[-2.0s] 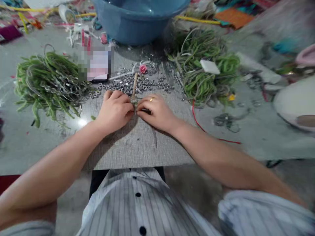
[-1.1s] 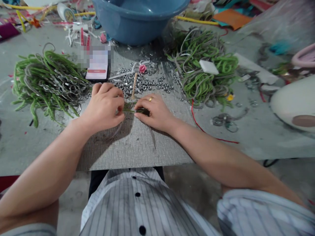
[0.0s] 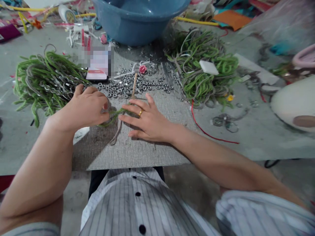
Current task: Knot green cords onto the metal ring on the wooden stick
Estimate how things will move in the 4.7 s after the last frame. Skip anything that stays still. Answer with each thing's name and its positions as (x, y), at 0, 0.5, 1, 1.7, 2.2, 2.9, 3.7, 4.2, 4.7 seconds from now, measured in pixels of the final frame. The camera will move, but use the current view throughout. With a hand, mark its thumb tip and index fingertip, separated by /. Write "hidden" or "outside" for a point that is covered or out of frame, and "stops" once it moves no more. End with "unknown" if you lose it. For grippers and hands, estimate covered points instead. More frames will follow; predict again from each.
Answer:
green cord: (116, 114) (117, 114) (116, 110) (117, 96) (123, 108) (131, 107) (134, 110) (121, 101) (135, 108)
gray cord: (119, 128) (121, 128) (122, 128) (123, 129) (122, 130) (125, 128) (146, 123) (149, 129) (149, 129)
left hand: (106, 113)/(104, 111) (109, 124)/(104, 113) (98, 112)/(99, 113) (109, 90)/(110, 85) (129, 108)/(132, 102) (131, 105)/(137, 93) (130, 115)/(147, 100) (132, 117)/(148, 103) (135, 112)/(143, 106)
right hand: (126, 135)/(118, 118) (126, 133)/(123, 121) (127, 131)/(123, 121) (127, 131)/(123, 120) (126, 132)/(122, 120) (131, 119)/(132, 118) (137, 105)/(137, 110) (136, 108)/(141, 117) (139, 109)/(144, 115)

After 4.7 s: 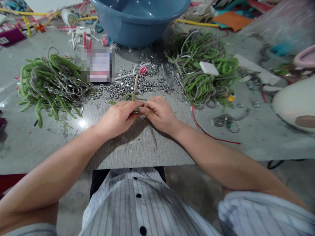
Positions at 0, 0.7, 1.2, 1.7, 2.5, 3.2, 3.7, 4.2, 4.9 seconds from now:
gray cord: (150, 129) (149, 128) (151, 128) (151, 129) (151, 130) (151, 130) (151, 129) (150, 129) (148, 123)
left hand: (136, 113)/(144, 106) (135, 109)/(138, 112) (135, 110)/(138, 113) (133, 110)/(135, 113) (129, 111)/(132, 114) (131, 113)/(133, 116) (132, 113)/(133, 114) (132, 115)/(133, 112) (134, 115)/(134, 112)
right hand: (140, 110)/(145, 116) (147, 102)/(144, 114) (139, 108)/(142, 115) (140, 110)/(141, 115) (136, 116)/(136, 110) (136, 115)/(135, 113) (138, 113)/(139, 115) (138, 114)/(139, 116) (144, 110)/(143, 110)

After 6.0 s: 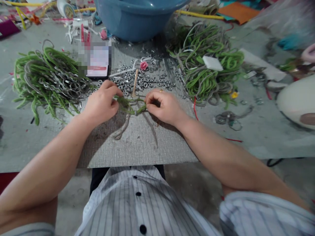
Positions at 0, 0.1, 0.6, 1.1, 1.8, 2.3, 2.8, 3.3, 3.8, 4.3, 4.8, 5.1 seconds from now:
green cord: (133, 110) (133, 110) (133, 109) (134, 105) (134, 103) (134, 103) (134, 103) (137, 103) stops
left hand: (115, 102)/(123, 96) (112, 103)/(121, 97) (113, 101)/(117, 102) (106, 101)/(108, 103) (111, 103)/(111, 105) (107, 103)/(107, 105) (112, 97)/(117, 94) (126, 106)/(132, 106) (133, 109)/(133, 107) (129, 111)/(134, 108) (126, 109)/(132, 107) (127, 109)/(132, 107)
right hand: (149, 106)/(149, 107) (149, 106)/(150, 107) (150, 105)/(151, 107) (156, 101)/(154, 104) (155, 103)/(151, 106) (159, 96)/(162, 101) (144, 105)/(141, 106) (144, 103)/(142, 106) (142, 105)/(140, 107) (143, 104)/(140, 105) (142, 107)/(131, 107) (143, 106)/(135, 106)

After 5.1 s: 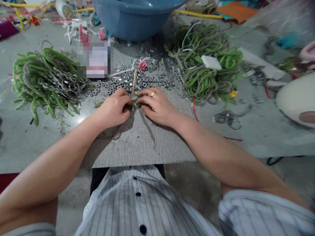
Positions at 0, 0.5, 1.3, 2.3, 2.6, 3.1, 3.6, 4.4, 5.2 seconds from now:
gray cord: (146, 122) (146, 121) (136, 119) (135, 111) (135, 111) (135, 110) (137, 109) (143, 121) (143, 123)
left hand: (126, 109)/(132, 107) (132, 111)/(133, 107) (130, 110)/(132, 108) (133, 112)/(135, 109) (133, 112)/(134, 109) (132, 109)/(134, 107) stops
right hand: (142, 106)/(135, 106) (146, 112)/(137, 115) (139, 120)/(141, 123) (136, 105)/(133, 107) (138, 110)/(132, 108) (136, 108)/(136, 110) (135, 114)/(134, 89) (147, 140)/(134, 93) (136, 117)/(132, 90)

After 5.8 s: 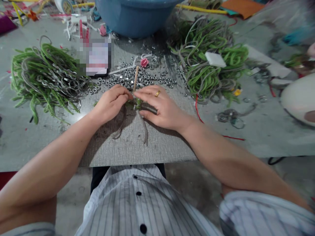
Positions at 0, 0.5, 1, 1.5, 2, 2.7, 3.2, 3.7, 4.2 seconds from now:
gray cord: (142, 121) (127, 129) (138, 101) (139, 95) (135, 107) (136, 108) (135, 106) (134, 107) (133, 110)
left hand: (125, 96)/(131, 101) (126, 98)/(132, 101) (133, 101)/(135, 101) (131, 101)/(132, 102) (130, 103)/(131, 104) (130, 110)/(133, 108) (130, 106)/(132, 109) stops
right hand: (137, 114)/(127, 97) (124, 126)/(126, 129) (137, 97)/(139, 98) (138, 97)/(140, 93) (134, 108)/(133, 105) (135, 107)/(134, 104) (134, 109)/(132, 112) (133, 113)/(131, 113) (132, 116)/(132, 116)

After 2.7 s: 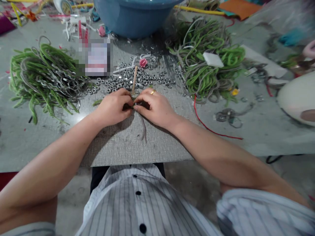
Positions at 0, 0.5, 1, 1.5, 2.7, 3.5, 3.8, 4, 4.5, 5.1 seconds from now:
gray cord: (135, 108) (134, 106) (133, 107) (132, 110) (132, 123) (137, 122) (137, 123) (137, 123) (138, 117) (138, 117)
left hand: (129, 110)/(132, 108) (129, 106)/(131, 109) (129, 105)/(130, 109) (128, 106)/(131, 108) (131, 109)/(132, 104) (131, 114)/(132, 93) (133, 116)/(123, 94) (134, 116)/(121, 92) (132, 116)/(117, 92) (127, 102)/(130, 106)
right hand: (134, 107)/(134, 105) (133, 109)/(131, 112) (132, 113)/(130, 113) (131, 116)/(131, 116) (133, 134)/(135, 135) (135, 112)/(136, 95) (133, 115)/(140, 94) (134, 116)/(143, 93) (147, 102)/(151, 92) (139, 100)/(136, 103)

